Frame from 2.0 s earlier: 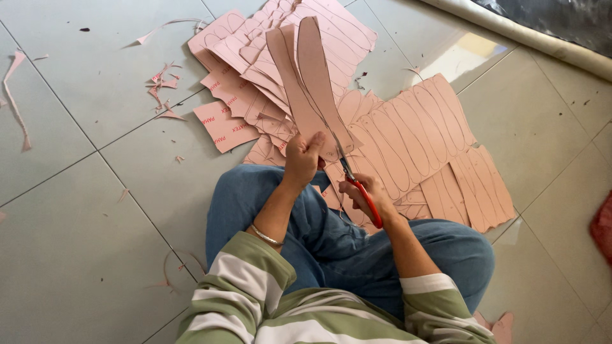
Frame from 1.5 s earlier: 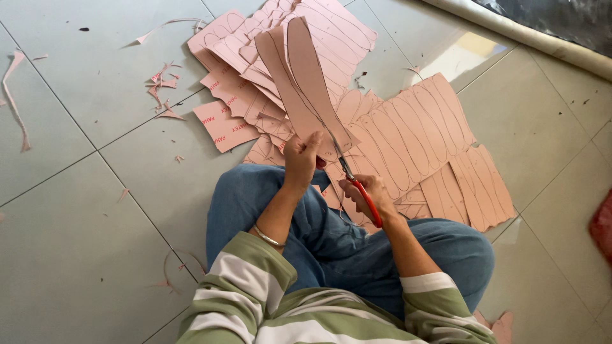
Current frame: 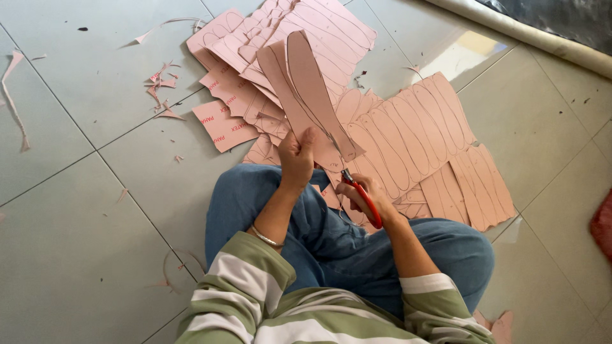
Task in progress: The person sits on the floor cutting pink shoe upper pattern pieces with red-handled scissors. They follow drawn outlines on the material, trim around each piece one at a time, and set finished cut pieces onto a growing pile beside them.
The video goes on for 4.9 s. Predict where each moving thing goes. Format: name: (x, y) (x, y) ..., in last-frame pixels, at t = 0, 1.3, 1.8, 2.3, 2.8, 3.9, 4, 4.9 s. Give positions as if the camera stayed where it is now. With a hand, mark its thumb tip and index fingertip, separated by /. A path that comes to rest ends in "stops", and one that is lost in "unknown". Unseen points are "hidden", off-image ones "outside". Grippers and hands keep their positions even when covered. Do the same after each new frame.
red-handled scissors: (352, 183) (364, 178) (365, 181) (359, 177) (373, 179) (356, 182) stops
pink outlined pattern strip: (296, 109) (302, 116) (308, 116) (301, 115) (280, 107) (309, 122) stops
pink curved pattern piece: (315, 95) (320, 98) (328, 96) (319, 97) (299, 90) (328, 105) stops
left hand: (312, 129)/(314, 138) (323, 135)/(323, 147) (327, 137)/(325, 147) (319, 134)/(315, 124) (296, 119)/(288, 110) (324, 132)/(316, 141) (323, 135)/(318, 137) (323, 135)/(323, 133)
right hand: (339, 185)/(345, 196) (350, 183)/(358, 196) (350, 183)/(354, 194) (347, 183)/(352, 194) (370, 176)/(358, 192) (349, 174)/(344, 198) (349, 176)/(345, 199) (352, 178)/(350, 201)

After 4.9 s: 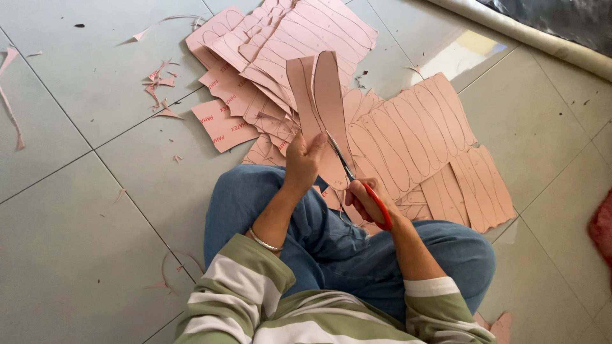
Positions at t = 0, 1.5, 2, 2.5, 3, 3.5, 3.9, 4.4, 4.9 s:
red-handled scissors: (357, 183) (362, 185) (364, 187) (363, 184) (362, 174) (390, 160) (396, 159) (377, 162) (346, 186)
pink outlined pattern strip: (311, 124) (320, 136) (325, 139) (331, 146) (337, 150) (320, 134) (322, 129) (313, 129) (308, 119)
pink curved pattern piece: (331, 107) (339, 116) (344, 119) (350, 122) (381, 83) stops
left hand: (323, 135)/(323, 133) (331, 144)/(336, 144) (336, 148)/(338, 149) (341, 152)/(344, 153) (345, 156)/(343, 161) (336, 148)/(337, 149) (323, 135)/(330, 137) (319, 130)/(323, 132) (310, 127)/(305, 116)
right hand: (352, 178)/(350, 202) (355, 195)/(351, 190) (350, 185)/(351, 197) (350, 183)/(353, 195) (354, 171)/(354, 177) (371, 161)/(366, 162) (378, 158)/(372, 159) (362, 162)/(355, 169) (343, 197)/(331, 194)

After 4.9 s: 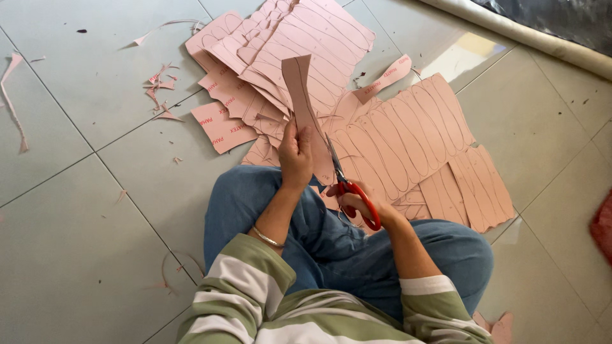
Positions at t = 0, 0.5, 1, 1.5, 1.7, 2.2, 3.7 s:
right hand: (342, 198)/(330, 195) (338, 196)/(329, 197) (339, 197)/(328, 197) (340, 200)/(330, 200) (339, 196)/(335, 201) (341, 194)/(334, 203) (341, 190)/(340, 206)

